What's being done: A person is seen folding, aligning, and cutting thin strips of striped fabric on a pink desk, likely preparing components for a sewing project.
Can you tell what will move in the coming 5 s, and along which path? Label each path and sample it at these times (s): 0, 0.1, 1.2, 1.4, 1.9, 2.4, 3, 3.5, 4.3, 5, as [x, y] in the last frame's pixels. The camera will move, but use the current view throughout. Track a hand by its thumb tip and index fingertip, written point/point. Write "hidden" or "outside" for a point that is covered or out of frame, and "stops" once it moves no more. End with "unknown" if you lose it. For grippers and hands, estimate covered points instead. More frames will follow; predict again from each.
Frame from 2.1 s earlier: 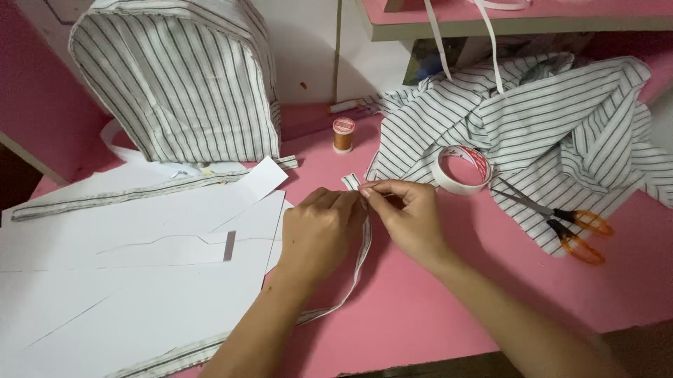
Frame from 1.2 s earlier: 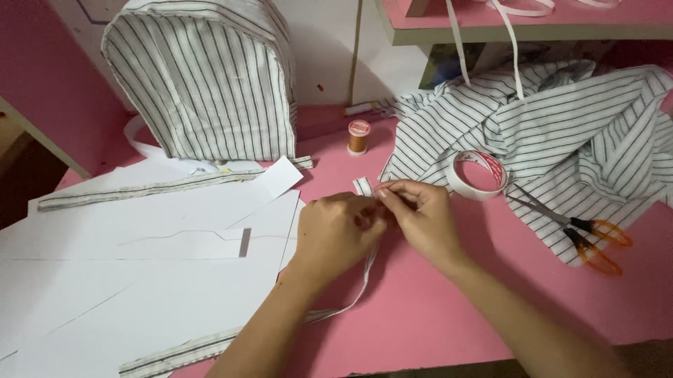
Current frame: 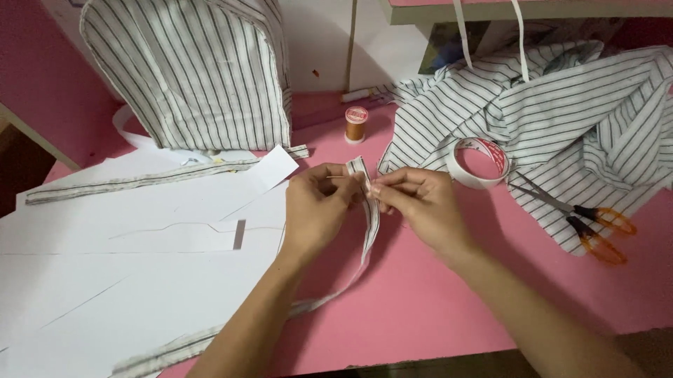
long striped fabric strip: [363, 265] [358, 260] [350, 256] [351, 256] [350, 256] [350, 255] [348, 255] [352, 255] [361, 201] [365, 263]
sewing needle with thread: [339, 177] [337, 175] [366, 182] [366, 182] [368, 181] [367, 175] [367, 175] [369, 173] [369, 166] [384, 174]
left hand: [363, 177]/[365, 176] [361, 173]/[362, 175] [360, 169]/[359, 170] [359, 169]/[359, 170] [361, 171]/[361, 170] [361, 173]/[364, 166] [364, 173]/[364, 168] [362, 171]/[368, 168] [362, 181]/[370, 176] [368, 190]/[370, 197]
right hand: [372, 192]/[370, 186] [380, 182]/[377, 179] [373, 191]/[369, 179] [374, 190]/[370, 179] [374, 188]/[370, 180] [379, 186]/[368, 180] [377, 185]/[365, 179] [380, 183]/[371, 177] [377, 185]/[369, 183] [385, 172]/[385, 173]

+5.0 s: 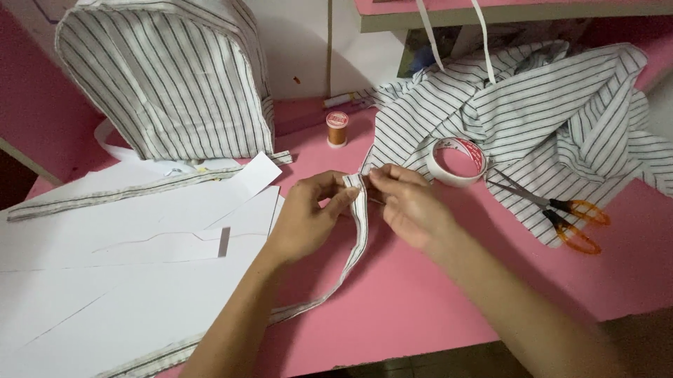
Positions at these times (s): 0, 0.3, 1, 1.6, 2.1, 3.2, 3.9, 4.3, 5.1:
long striped fabric strip: [352, 262] [350, 264] [346, 260] [341, 255] [336, 253] [341, 261] [316, 255] stops
sewing needle with thread: [367, 175] [365, 176] [360, 178] [366, 157] [369, 162] [353, 175] [346, 191] stops
left hand: [352, 191]/[355, 198] [356, 191]/[358, 200] [353, 182]/[355, 188] [344, 176]/[344, 168] [368, 193]/[348, 163] [352, 171]/[354, 181] [342, 171]/[346, 167] [339, 169]/[346, 164] [341, 167]/[343, 162]
right hand: [368, 173]/[368, 174] [379, 163]/[378, 167] [367, 174]/[363, 153] [368, 172]/[366, 156] [375, 173]/[368, 165] [355, 189]/[352, 180] [354, 199]/[345, 189] stops

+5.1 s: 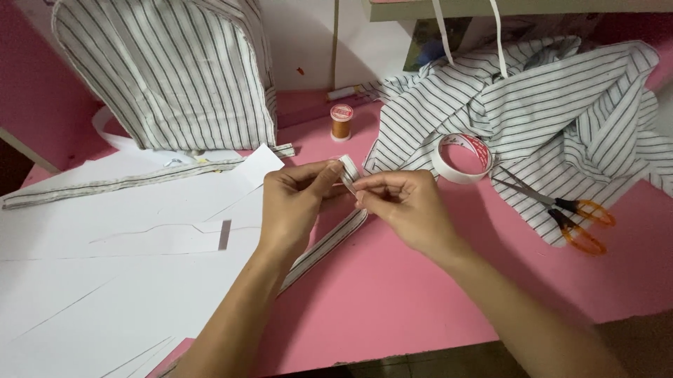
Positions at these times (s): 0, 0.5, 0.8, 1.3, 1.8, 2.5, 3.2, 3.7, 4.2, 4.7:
long striped fabric strip: [318, 252] [319, 252] [326, 257] [338, 254] [332, 247] [338, 253] [328, 250] [310, 272] [313, 255] [313, 251]
sewing needle with thread: [351, 190] [350, 191] [352, 192] [364, 183] hidden hidden [362, 175] [355, 174] [359, 170] [360, 169]
left hand: [348, 163]/[350, 158] [349, 164]/[351, 157] [348, 168]/[350, 161] [346, 186]/[358, 178] [334, 162]/[334, 124] [364, 180]/[365, 174] [362, 172]/[350, 155] [346, 175]/[347, 167] [353, 170]/[356, 165] [358, 168]/[359, 162]
right hand: [358, 198]/[348, 186] [358, 200]/[349, 187] [364, 203]/[352, 188] [361, 199]/[354, 194] [367, 180]/[362, 174] [374, 171]/[371, 155] [367, 182]/[361, 173] [361, 185]/[354, 183] [364, 182]/[356, 177] [368, 183]/[357, 178]

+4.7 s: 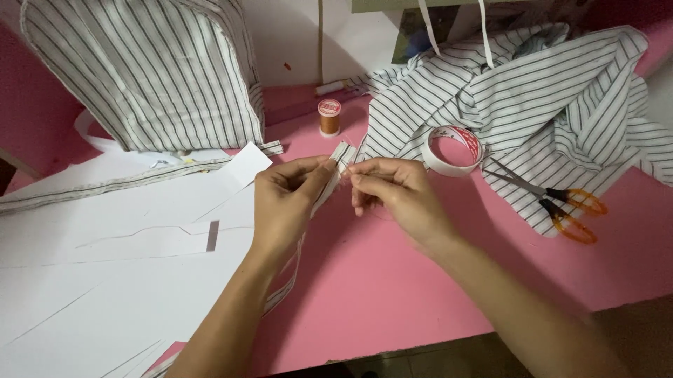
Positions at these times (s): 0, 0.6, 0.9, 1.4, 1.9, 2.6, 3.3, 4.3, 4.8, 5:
sewing needle with thread: [346, 165] [347, 166] [347, 166] [349, 168] [348, 171] [350, 172] [353, 166] [365, 155] [348, 166] [347, 167]
left hand: [342, 164]/[344, 158] [345, 167]/[343, 160] [345, 167]/[342, 157] [342, 172]/[339, 163] [344, 172]/[339, 163] [339, 174]/[343, 167] [331, 170]/[323, 153] [338, 167]/[331, 149] [347, 172]/[341, 146] [346, 169]/[342, 145]
right hand: [354, 179]/[343, 175] [355, 178]/[343, 176] [354, 178]/[343, 175] [357, 179]/[346, 180] [358, 181]/[347, 178] [360, 184]/[348, 181] [358, 175]/[349, 171] [377, 149]/[374, 152] [356, 170]/[350, 166] [356, 172]/[348, 169]

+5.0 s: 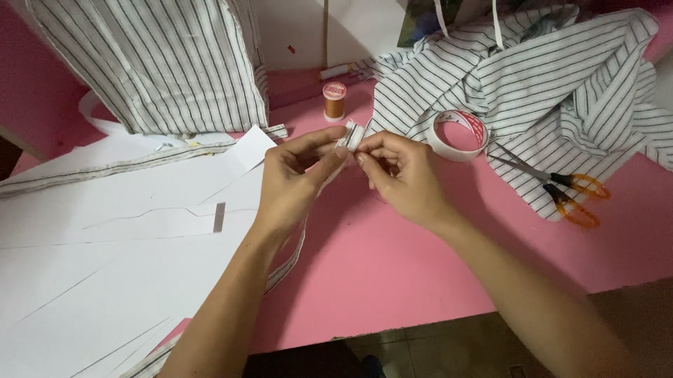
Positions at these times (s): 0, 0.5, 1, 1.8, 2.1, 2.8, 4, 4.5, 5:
long striped fabric strip: [303, 233] [304, 229] [324, 246] [321, 243] [303, 238] [304, 238] [297, 245] [297, 251] [305, 243]
sewing needle with thread: [354, 152] [360, 139] [362, 161] hidden hidden hidden hidden hidden hidden
left hand: [354, 154]/[350, 129] [354, 152]/[347, 144] [344, 190]/[348, 179] [341, 181]/[353, 142] [335, 172]/[338, 141] [334, 167]/[347, 150] [334, 173]/[341, 164] [342, 170]/[350, 163] [346, 169]/[358, 162]
right hand: [363, 157]/[355, 155] [363, 147]/[359, 145] [363, 169]/[362, 166] [351, 168]/[355, 161] [357, 155]/[360, 168] [360, 156]/[363, 167] [349, 162]/[353, 172] [351, 169]/[354, 169] [347, 167]/[353, 165]

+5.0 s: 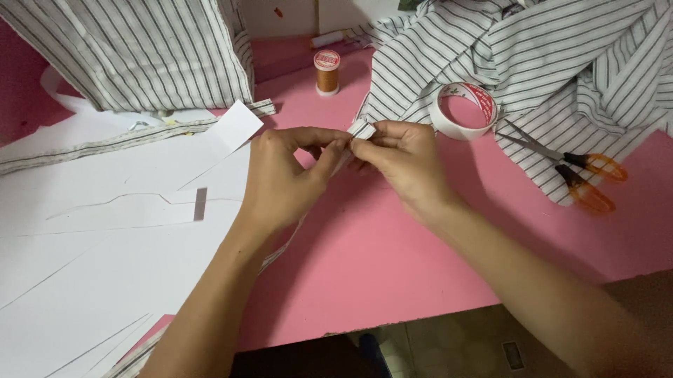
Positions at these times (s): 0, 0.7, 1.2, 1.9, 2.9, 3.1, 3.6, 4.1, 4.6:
long striped fabric strip: [296, 229] [293, 229] [294, 227] [302, 228] [313, 234] [310, 232] [305, 229] [320, 232] [321, 233]
left hand: [340, 146]/[354, 138] [340, 141]/[348, 144] [343, 142]/[352, 138] [331, 133]/[342, 132] [334, 147]/[340, 144] [334, 146]/[341, 145] [335, 141]/[346, 140] [338, 147]/[344, 143] [340, 153]/[341, 143]
right hand: [342, 144]/[349, 142] [332, 145]/[337, 145] [344, 143]/[347, 145] [340, 145]/[339, 150] [339, 152]/[347, 157] [339, 148]/[345, 153] [340, 142]/[348, 149] [333, 153]/[339, 157] [334, 153]/[343, 158]

